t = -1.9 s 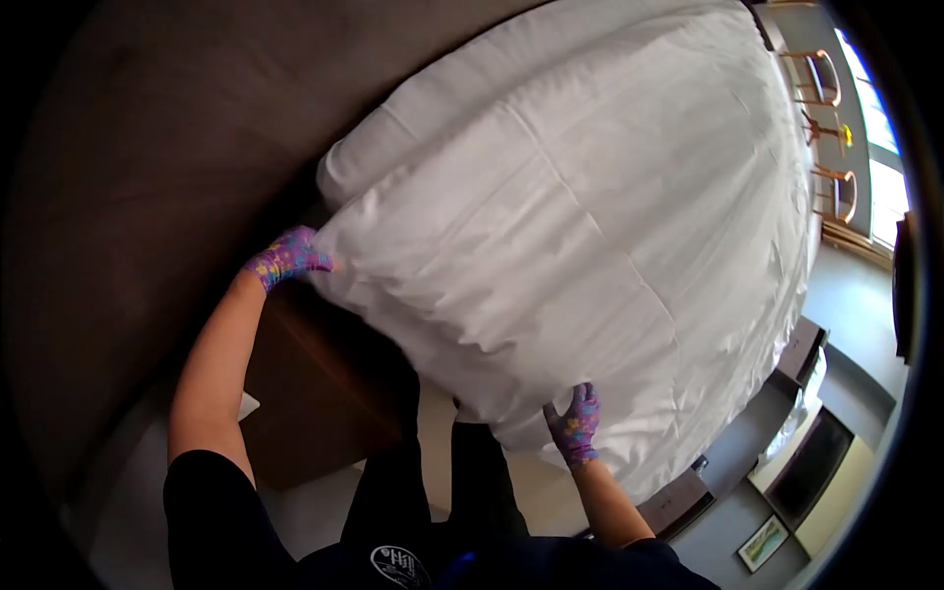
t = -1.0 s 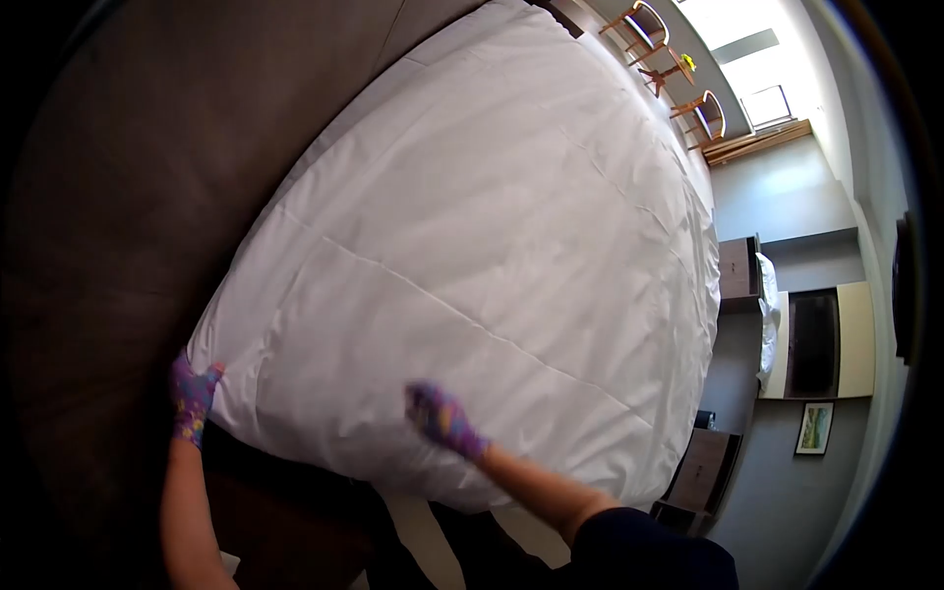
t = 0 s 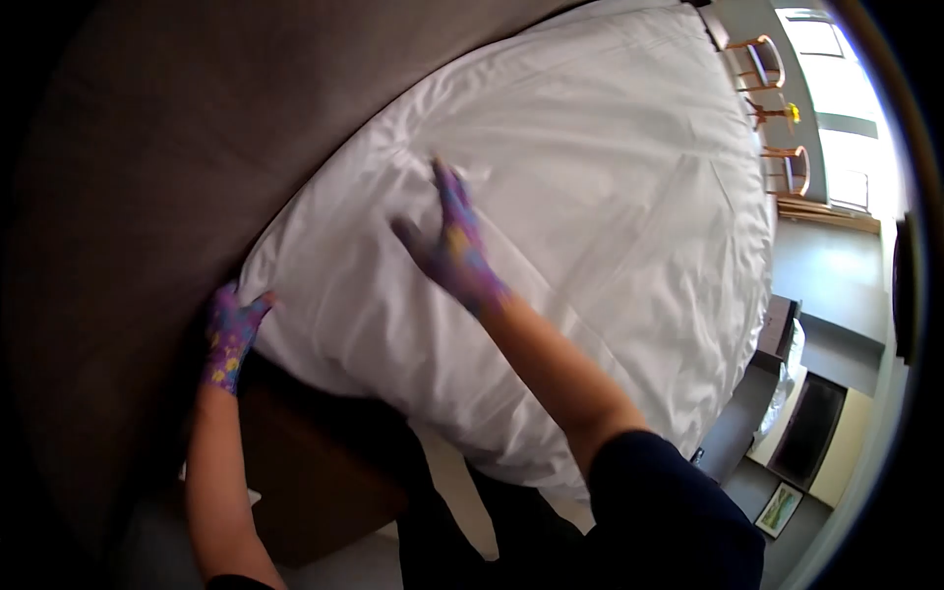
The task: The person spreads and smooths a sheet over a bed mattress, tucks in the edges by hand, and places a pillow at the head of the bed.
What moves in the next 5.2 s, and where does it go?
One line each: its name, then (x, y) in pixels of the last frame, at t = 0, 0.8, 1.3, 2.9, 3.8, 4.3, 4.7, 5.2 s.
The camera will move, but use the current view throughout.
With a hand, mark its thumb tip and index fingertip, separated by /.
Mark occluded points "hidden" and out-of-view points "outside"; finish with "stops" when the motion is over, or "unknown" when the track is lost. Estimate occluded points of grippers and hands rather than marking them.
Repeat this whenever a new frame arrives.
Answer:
white duvet: (561, 236) (683, 345) (683, 415) (691, 407) (609, 431) stops
brown wooden nightstand: (310, 479) (310, 479) (310, 479) (310, 479) (310, 479) (278, 458) (278, 444) (270, 430)
left hand: (272, 297)/(252, 288) (404, 443)/(368, 427) (537, 492)/(547, 480) (454, 454)/(453, 436) (276, 554)/(281, 553) (294, 535)/(306, 525) (300, 535)/(310, 528) (273, 482)/(235, 477)
right hand: (403, 222)/(442, 160) (502, 404)/(518, 355) (618, 433)/(599, 431) (583, 456)/(573, 459) (459, 500)/(451, 502) (407, 444)/(393, 436) (422, 444)/(406, 435) (477, 530)/(483, 508)

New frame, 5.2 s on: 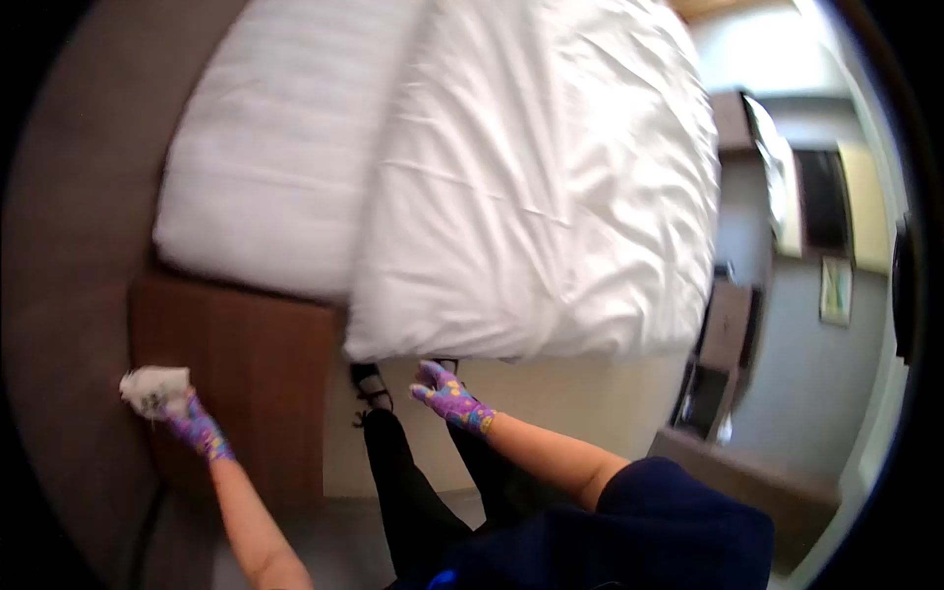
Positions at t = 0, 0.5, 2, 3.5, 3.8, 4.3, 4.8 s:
white duvet: (546, 170) (588, 231) (581, 293) (574, 174) stops
left hand: (189, 394)/(162, 402) (415, 332)/(375, 316) (559, 357)/(558, 350) (628, 382)/(624, 369) (702, 371)/(698, 361) (737, 343)/(730, 335) (760, 264)/(755, 262)
right hand: (415, 389)/(423, 366) (543, 378)/(553, 371) (567, 363)/(557, 358) (618, 489)/(616, 491) (658, 483)/(656, 485) (729, 396)/(726, 397) (752, 317)/(750, 321)

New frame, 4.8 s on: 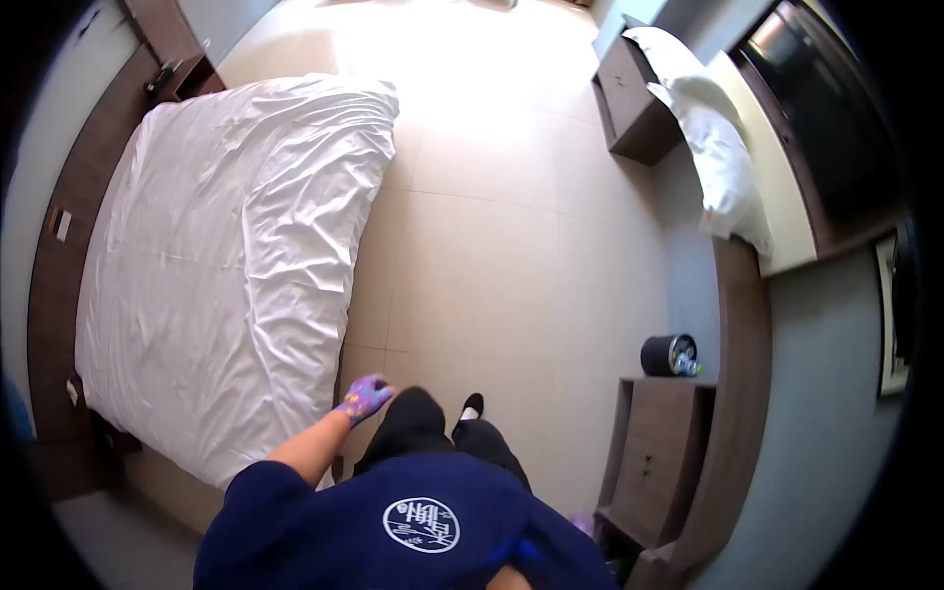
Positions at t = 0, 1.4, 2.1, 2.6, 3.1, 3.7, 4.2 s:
white duvet: (229, 251) (274, 140) (283, 77) (281, 79) (290, 62) (307, 80) (321, 82)
left hand: (393, 393)/(386, 387) (383, 161)/(388, 168) (395, 88)/(400, 91) (380, 60)/(377, 61) (383, 39)/(381, 41) (375, 65)/(368, 71) (411, 77)/(407, 83)
right hand: (584, 488)/(574, 496) (421, 91)/(423, 88) (345, 77)/(350, 86) (359, 44)/(360, 49) (315, 52)/(320, 60) (304, 32)/(306, 38) (295, 31)/(296, 37)

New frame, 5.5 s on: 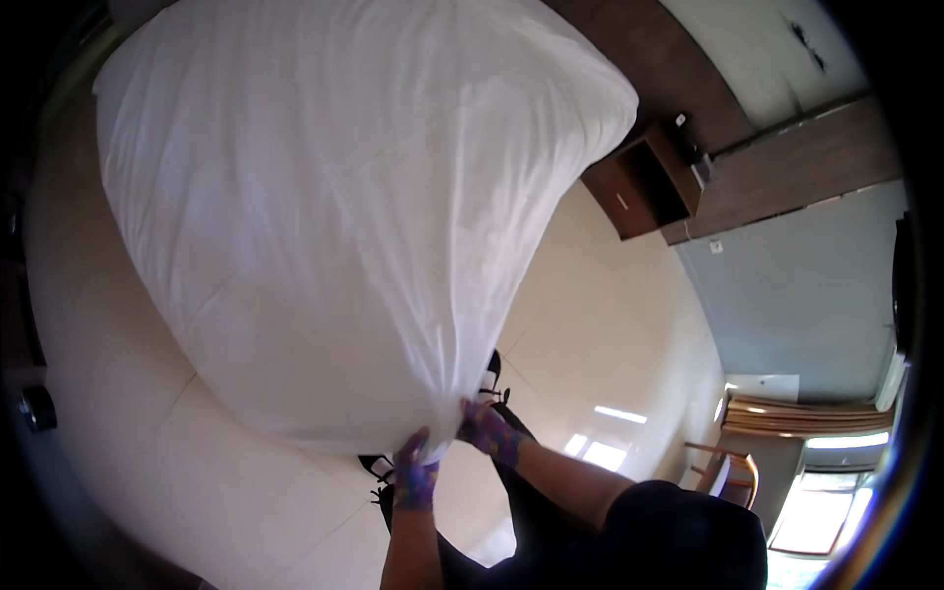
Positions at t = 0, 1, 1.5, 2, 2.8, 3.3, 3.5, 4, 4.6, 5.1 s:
white duvet: (361, 170) (496, 120) (534, 112) (565, 114) (533, 116) (588, 120) (596, 119) (624, 120) (609, 120) (595, 120)
left hand: (422, 433)/(419, 418) (539, 241)/(544, 246) (554, 217)/(555, 215) (578, 218)/(583, 216) (546, 166)/(554, 166) (614, 185)/(611, 186) (619, 177)/(617, 178) (643, 182)/(643, 184) (634, 173)/(634, 172) (624, 137)/(630, 144)
right hand: (464, 397)/(447, 401) (582, 237)/(565, 253) (591, 201)/(567, 200) (603, 181)/(588, 178) (571, 165)/(564, 165) (615, 179)/(612, 180) (620, 175)/(618, 177) (645, 174)/(643, 178) (651, 170)/(651, 170) (630, 142)/(630, 144)

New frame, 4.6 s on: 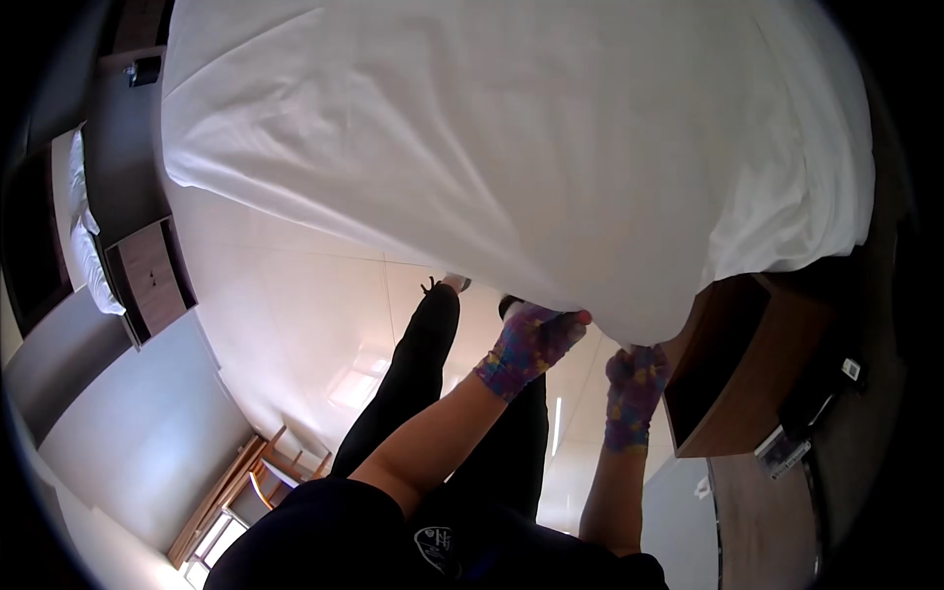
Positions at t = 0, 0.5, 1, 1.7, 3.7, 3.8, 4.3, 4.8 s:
white duvet: (516, 118) (523, 96) (605, 161) (574, 98) outside outside (556, 14) (594, 38)
left hand: (557, 296)/(566, 293) (578, 208)/(572, 239) (606, 316)/(611, 308) (524, 285)/(526, 280) (800, 151)/(784, 133) (696, 114)/(666, 88) (505, 142)/(494, 126) (544, 145)/(520, 119)
right hand: (637, 342)/(640, 342) (654, 246)/(652, 251) (640, 321)/(625, 323) (622, 352)/(621, 363) (770, 401)/(773, 343) (690, 415)/(683, 370) (724, 248)/(712, 251) (670, 316)/(663, 308)

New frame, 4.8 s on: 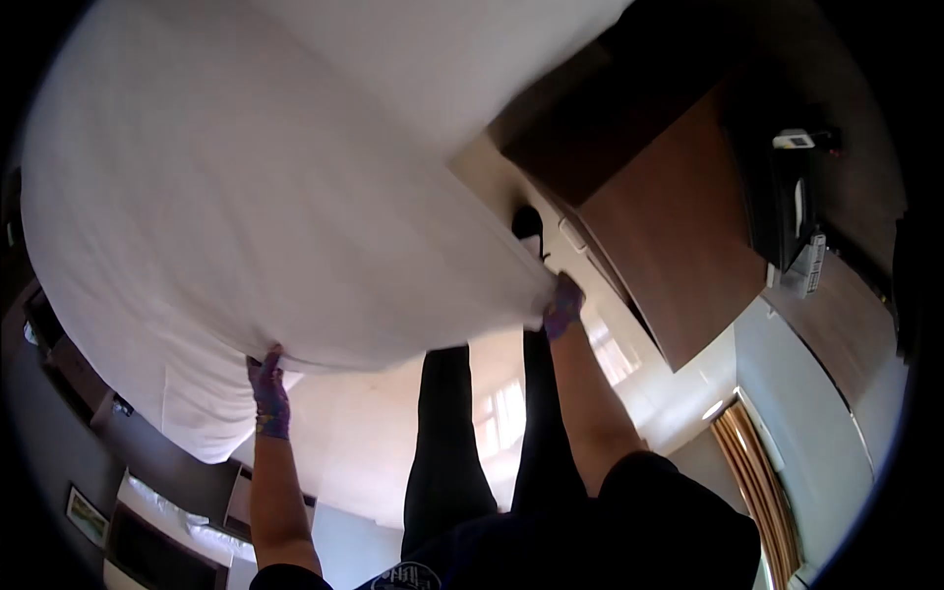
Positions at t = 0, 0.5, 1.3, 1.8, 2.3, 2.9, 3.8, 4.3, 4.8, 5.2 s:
white duvet: (236, 206) (138, 193) (133, 202) (122, 207) (130, 201) (191, 202) (191, 202) (191, 202) (191, 202) (208, 272)
brown wooden nightstand: (656, 229) (656, 229) (656, 229) (656, 229) (656, 229) (656, 229) (674, 221) (684, 213) (705, 245) (705, 245)
left hand: (276, 355)/(262, 339) (279, 359)/(275, 345) (292, 325)/(296, 314) (258, 304)/(260, 297) (245, 295)/(266, 282) (314, 340)/(310, 326) (585, 196)/(585, 197) (557, 185)/(567, 184) (535, 248)/(540, 263) (437, 411)/(447, 412)
right hand: (553, 265)/(542, 263) (374, 172)/(395, 120) (389, 120)/(426, 103) (420, 101)/(453, 91) (379, 69)/(427, 55) (474, 159)/(476, 116) (750, 304)/(748, 296) (764, 299)/(763, 277) (732, 297)/(743, 252) (388, 269)/(426, 205)

